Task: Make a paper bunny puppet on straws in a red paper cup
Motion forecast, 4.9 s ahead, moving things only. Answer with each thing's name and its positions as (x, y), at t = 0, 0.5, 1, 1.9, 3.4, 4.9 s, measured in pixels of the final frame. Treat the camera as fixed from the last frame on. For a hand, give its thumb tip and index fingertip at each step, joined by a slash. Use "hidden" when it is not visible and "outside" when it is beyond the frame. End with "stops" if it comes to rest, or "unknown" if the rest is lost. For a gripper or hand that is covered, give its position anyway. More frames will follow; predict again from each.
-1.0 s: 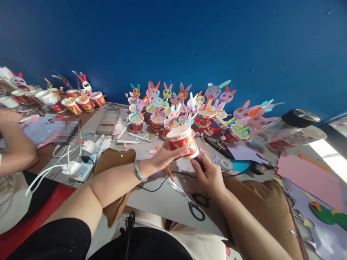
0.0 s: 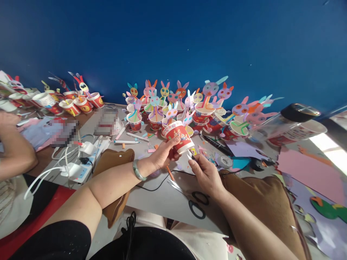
red paper cup: (179, 137) (180, 139) (179, 142) (181, 142) stops
left hand: (181, 136)/(179, 146) (183, 139)/(180, 147) (188, 146)/(180, 151) (189, 151)/(183, 153) (193, 159)/(190, 148) (193, 158)/(190, 152)

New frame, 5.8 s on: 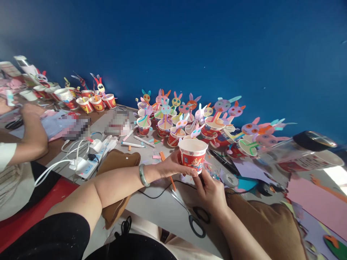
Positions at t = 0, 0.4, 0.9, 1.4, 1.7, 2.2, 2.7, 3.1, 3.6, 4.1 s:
red paper cup: (192, 155) (194, 155) (189, 154) (187, 153) (186, 154) (186, 154) (187, 155) (188, 155) (189, 155) (199, 168)
left hand: (200, 174)/(197, 164) (197, 172)/(199, 165) (199, 172)/(197, 164) (201, 173)/(195, 166) (202, 174)/(195, 165) (201, 174)/(196, 164) (200, 175)/(196, 167) (200, 175)/(199, 168) (201, 182)/(199, 167) (199, 194)/(205, 166)
right hand: (192, 172)/(196, 180) (195, 171)/(192, 180) (193, 172)/(197, 182) (193, 170)/(194, 180) (194, 169)/(194, 181) (193, 169)/(194, 181) (193, 170)/(194, 182) (194, 171)/(193, 181) (193, 173)/(190, 181) (194, 180)/(187, 182)

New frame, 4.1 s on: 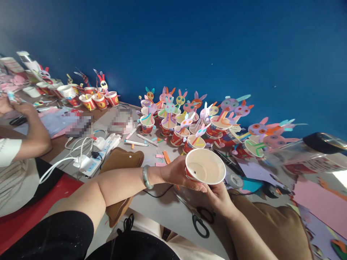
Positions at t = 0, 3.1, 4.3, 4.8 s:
red paper cup: (204, 168) (207, 179) (191, 144) (196, 151)
left hand: (204, 196)/(210, 167) (197, 205)/(211, 169) (191, 143)/(198, 159) (193, 147)/(200, 163)
right hand: (200, 181)/(192, 182) (204, 191)/(192, 181) (203, 173)/(206, 180) (200, 173)/(195, 173)

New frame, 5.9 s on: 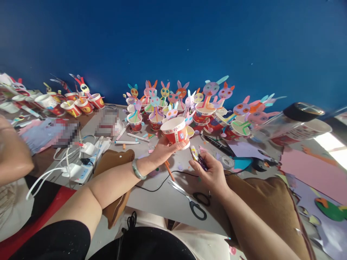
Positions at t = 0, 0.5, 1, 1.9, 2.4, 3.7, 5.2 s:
red paper cup: (176, 134) (186, 142) (188, 148) (188, 152) (190, 158) (183, 154) (180, 157)
small dark-handled pocket knife: (200, 162) (217, 147) (212, 147) (209, 152) (212, 150) (196, 154) (196, 156)
left hand: (187, 141)/(184, 140) (185, 140)/(193, 153) (183, 139)/(192, 155) (184, 146)/(186, 142) (189, 151)/(192, 143) (186, 147)/(186, 149) (184, 147)/(183, 150)
right hand: (190, 159)/(199, 165) (205, 146)/(203, 154) (204, 146)/(199, 146) (199, 150)/(201, 157) (203, 149)/(201, 151) (192, 157)/(195, 156) (189, 156)/(192, 161)

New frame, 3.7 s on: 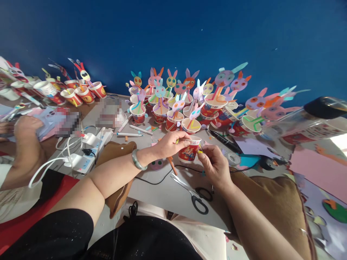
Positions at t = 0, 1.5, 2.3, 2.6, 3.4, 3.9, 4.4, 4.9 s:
red paper cup: (189, 149) (185, 151) stops
small dark-handled pocket knife: (203, 149) (202, 152) (202, 152) (197, 157) (197, 156) (199, 153) stops
left hand: (193, 142)/(191, 144) (190, 142)/(189, 145) (189, 142)/(188, 145) (189, 141)/(187, 144) (186, 143)/(185, 148) (188, 144)/(186, 148) stops
right hand: (198, 152)/(200, 151) (195, 151)/(197, 156) (195, 151)/(197, 156) (190, 156)/(192, 157) (191, 155)/(193, 156) (193, 153)/(195, 154) stops

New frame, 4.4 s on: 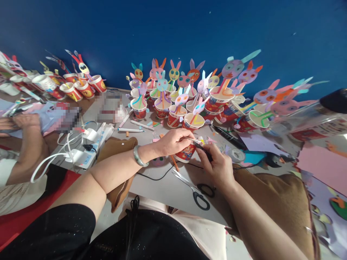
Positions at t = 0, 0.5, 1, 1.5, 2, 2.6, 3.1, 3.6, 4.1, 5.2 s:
red paper cup: (185, 150) (185, 150) (186, 148) (186, 148) (185, 149) (185, 150) (185, 149) (186, 143) (186, 138) (186, 138)

